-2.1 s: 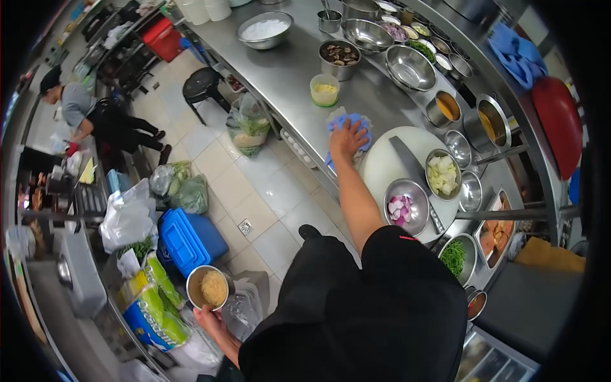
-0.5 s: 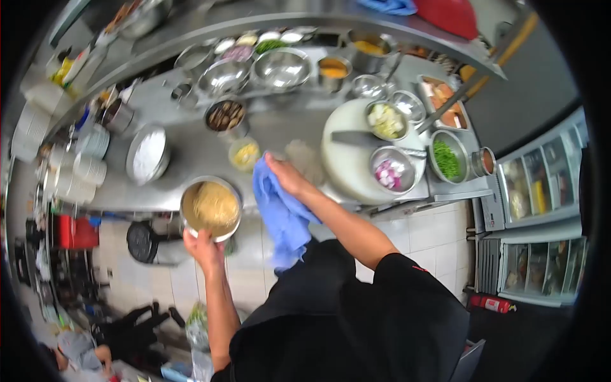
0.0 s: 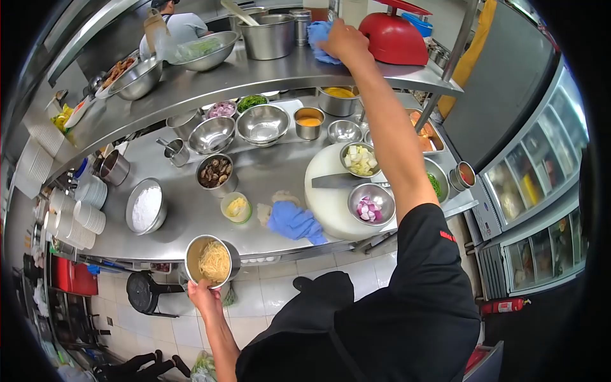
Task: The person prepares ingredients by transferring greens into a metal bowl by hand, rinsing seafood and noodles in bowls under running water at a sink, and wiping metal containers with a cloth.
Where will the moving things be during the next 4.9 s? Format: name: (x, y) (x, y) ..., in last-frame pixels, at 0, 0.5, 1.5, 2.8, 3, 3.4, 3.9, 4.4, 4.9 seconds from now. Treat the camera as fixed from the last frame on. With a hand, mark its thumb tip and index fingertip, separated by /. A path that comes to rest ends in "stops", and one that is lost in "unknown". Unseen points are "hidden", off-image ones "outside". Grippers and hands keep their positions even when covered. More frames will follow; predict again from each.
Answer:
steel container of noodles: (211, 262) (196, 269) (166, 302) (194, 311) (194, 304) (197, 255) (226, 241) (237, 203) (237, 203)
light blue towel: (322, 41) (276, 70) (209, 324) (189, 287) (184, 281) (240, 277) (255, 230) (285, 226) (120, 179)
left hand: (207, 278)/(201, 275) (192, 286)/(186, 282) (169, 322)/(163, 323) (181, 321)/(179, 324) (187, 314)/(184, 317) (195, 264)/(193, 270) (222, 251)/(218, 255) (226, 219)/(227, 229) (95, 183)/(105, 163)
right hand: (325, 29)/(336, 24) (237, 94)/(237, 73) (177, 293)/(173, 301) (184, 299)/(177, 296) (185, 287)/(181, 275) (234, 269)/(233, 264) (246, 212)/(248, 209) (281, 225)/(278, 211) (228, 249)/(221, 220)

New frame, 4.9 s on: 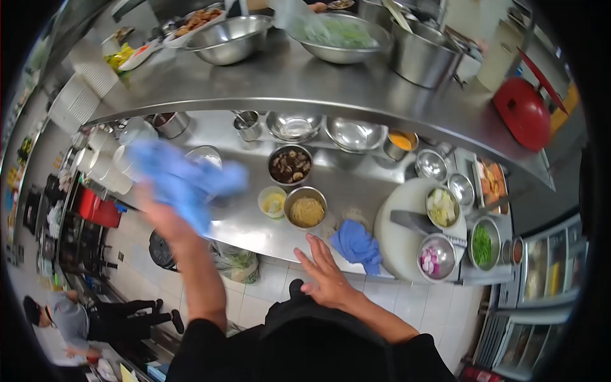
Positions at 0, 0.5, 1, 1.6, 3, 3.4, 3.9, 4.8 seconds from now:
light blue towel: (183, 180) (171, 62) (171, 70) stops
steel bowl of red onion: (436, 257) (436, 257) (422, 265) (422, 255) stops
cylindrical steel container: (514, 250) (514, 250) (514, 250) (514, 250) (521, 254) (529, 254) (379, 262) (254, 294)
chopped mixed peppers: hidden (518, 253) (518, 253) (518, 253) (522, 255) (532, 255) (374, 264) (250, 296)
left hand: (146, 180)/(163, 153) (149, 65)/(151, 61) (302, 238)/(303, 233) (336, 260)/(336, 253) (376, 256)/(376, 248) (440, 241)/(441, 242) (364, 239)/(384, 240) (239, 292)/(254, 273)
right hand: (300, 284)/(299, 248) (362, 284)/(368, 275) (435, 275)/(438, 268) (506, 260)/(507, 263) (525, 261)/(522, 258) (536, 263)/(531, 263) (433, 206)/(433, 218) (454, 155)/(454, 151)

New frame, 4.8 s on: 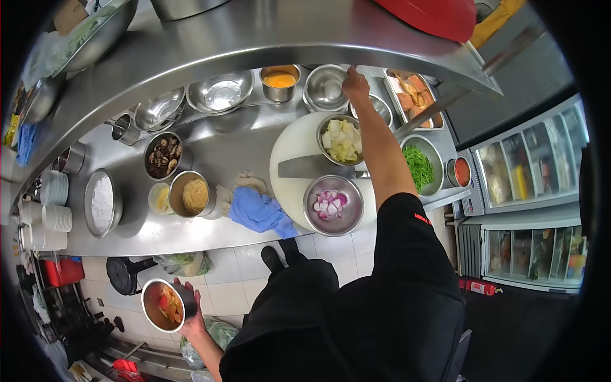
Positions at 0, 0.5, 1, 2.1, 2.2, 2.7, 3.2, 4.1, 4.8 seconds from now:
periwinkle blue cloth: (260, 211) (260, 211) (260, 211) (220, 235) (208, 247) (224, 298) (342, 328) hidden (356, 368)
cylindrical steel container: (168, 305) (187, 224) (183, 185) (184, 298) (175, 285) (157, 228) stops
small shallow steel bowl: (327, 88) (252, 171) (235, 164) (241, 153) stops
chopped mixed peppers: (170, 306) (199, 238) (236, 169) (242, 153) stops
left hand: (159, 306)/(165, 282) (162, 232)/(156, 196) (166, 194)/(155, 174) (167, 306)/(172, 290) (161, 292)/(167, 275) (203, 277)/(230, 279) (345, 339)/(360, 332) (355, 380)/(354, 374) (350, 376)/(364, 356)
right hand: (350, 76)/(349, 71) (281, 158)/(290, 156) (248, 175)/(257, 168) (228, 217)/(224, 209) (219, 229)/(214, 218) (236, 303)/(228, 294) (359, 320)/(354, 307) (379, 375)/(373, 372) (373, 373)/(369, 367)

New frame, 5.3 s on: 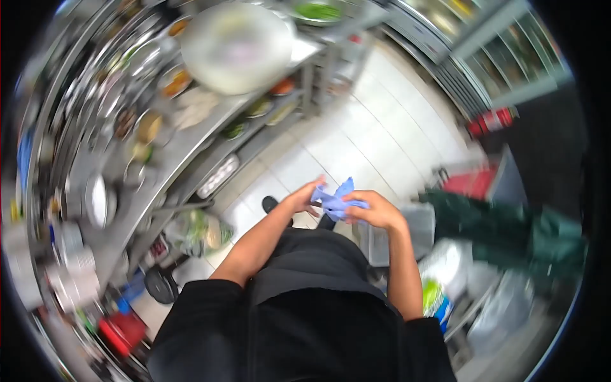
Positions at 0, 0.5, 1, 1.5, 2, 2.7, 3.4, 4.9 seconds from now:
periwinkle blue cloth: (336, 200) (279, 177) (150, 176) (149, 173) (153, 137) (184, 167) (176, 165) (179, 126)
cylindrical steel container: (137, 174) (137, 174) (129, 169) (160, 200) (144, 170) (158, 174) (141, 192) (115, 237)
left hand: (324, 176)/(327, 184) (207, 172)/(211, 176) (135, 182)/(137, 176) (120, 173)/(127, 158) (139, 166)/(142, 155) (133, 176)/(145, 165) (124, 189)/(128, 176) (112, 261)/(109, 235)
right hand: (346, 209)/(341, 202) (264, 175)/(271, 159) (141, 199)/(130, 179) (98, 174)/(103, 182) (113, 120)/(110, 108) (171, 194)/(149, 186) (170, 191)/(151, 196) (52, 184)/(38, 181)

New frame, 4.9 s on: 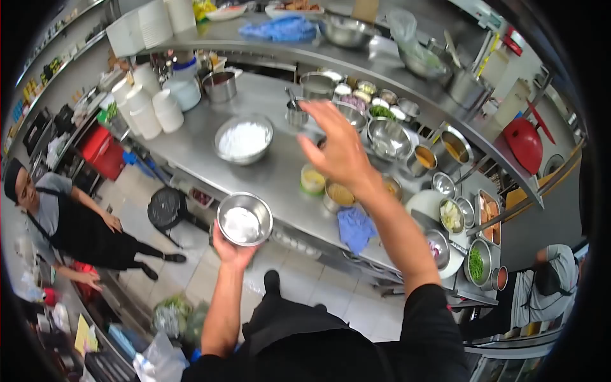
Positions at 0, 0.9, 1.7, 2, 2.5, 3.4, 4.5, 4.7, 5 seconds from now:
light blue towel: (279, 29) (253, 201) (292, 179) (279, 177) (272, 162) hidden (512, 151) stops
cylindrical steel container: (244, 219) (272, 175) (274, 162) (270, 146) (243, 184) (308, 193) (334, 267) (300, 304) (296, 360)
steel bowl of chopped cabbage: (452, 215) (452, 215) (452, 215) (452, 215) (452, 215) (452, 215) (454, 209) (407, 262) (350, 310)
left hand: (214, 219)/(239, 204) (249, 167)/(266, 157) (262, 158)/(267, 145) (271, 161)/(283, 157) (266, 159)/(272, 144) (306, 201)/(304, 188) (335, 275)/(330, 265) (298, 314)/(292, 310) (293, 366)/(288, 365)
right hand: (306, 135)/(305, 104) (244, 193)/(245, 175) (288, 182)/(289, 178) (280, 182)/(277, 165) (265, 170)/(264, 152) (509, 144)/(526, 132) (467, 218)/(466, 217) (424, 264)/(420, 257) (363, 310)/(363, 308)

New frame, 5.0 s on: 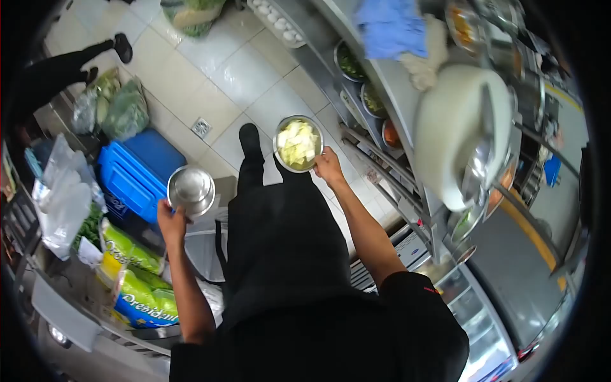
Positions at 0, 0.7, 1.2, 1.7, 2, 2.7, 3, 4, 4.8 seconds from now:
cylindrical steel container: (191, 191) (226, 186) (427, 159) (520, 144) (574, 122) (543, 136) (530, 147) stops
small shallow steel bowl: (464, 27) (464, 27) (464, 27) (464, 27) (464, 27) (464, 27) (466, 27) (536, 100) (531, 115)
steel bowl of chopped cabbage: (298, 143) (352, 107) hidden hidden hidden hidden hidden hidden hidden
chopped mixed peppers: (462, 29) (462, 29) (462, 29) (462, 29) (462, 29) (462, 29) (471, 30) (540, 109) (519, 133)
left hand: (181, 203)/(175, 200) (217, 193)/(212, 189) (366, 151)/(350, 133) (496, 107)/(488, 79) (549, 79)/(542, 54) (529, 112)/(529, 101) (503, 63)/(493, 48) (549, 118)/(550, 111) (548, 135)/(550, 134)
right hand: (316, 153)/(317, 150) (334, 125)/(331, 125) (410, 211)/(402, 201) (461, 247)/(458, 244) (462, 250)/(459, 248) (473, 229)/(472, 222) (453, 233)/(453, 227) (557, 148)/(568, 157) (541, 163)/(547, 163)

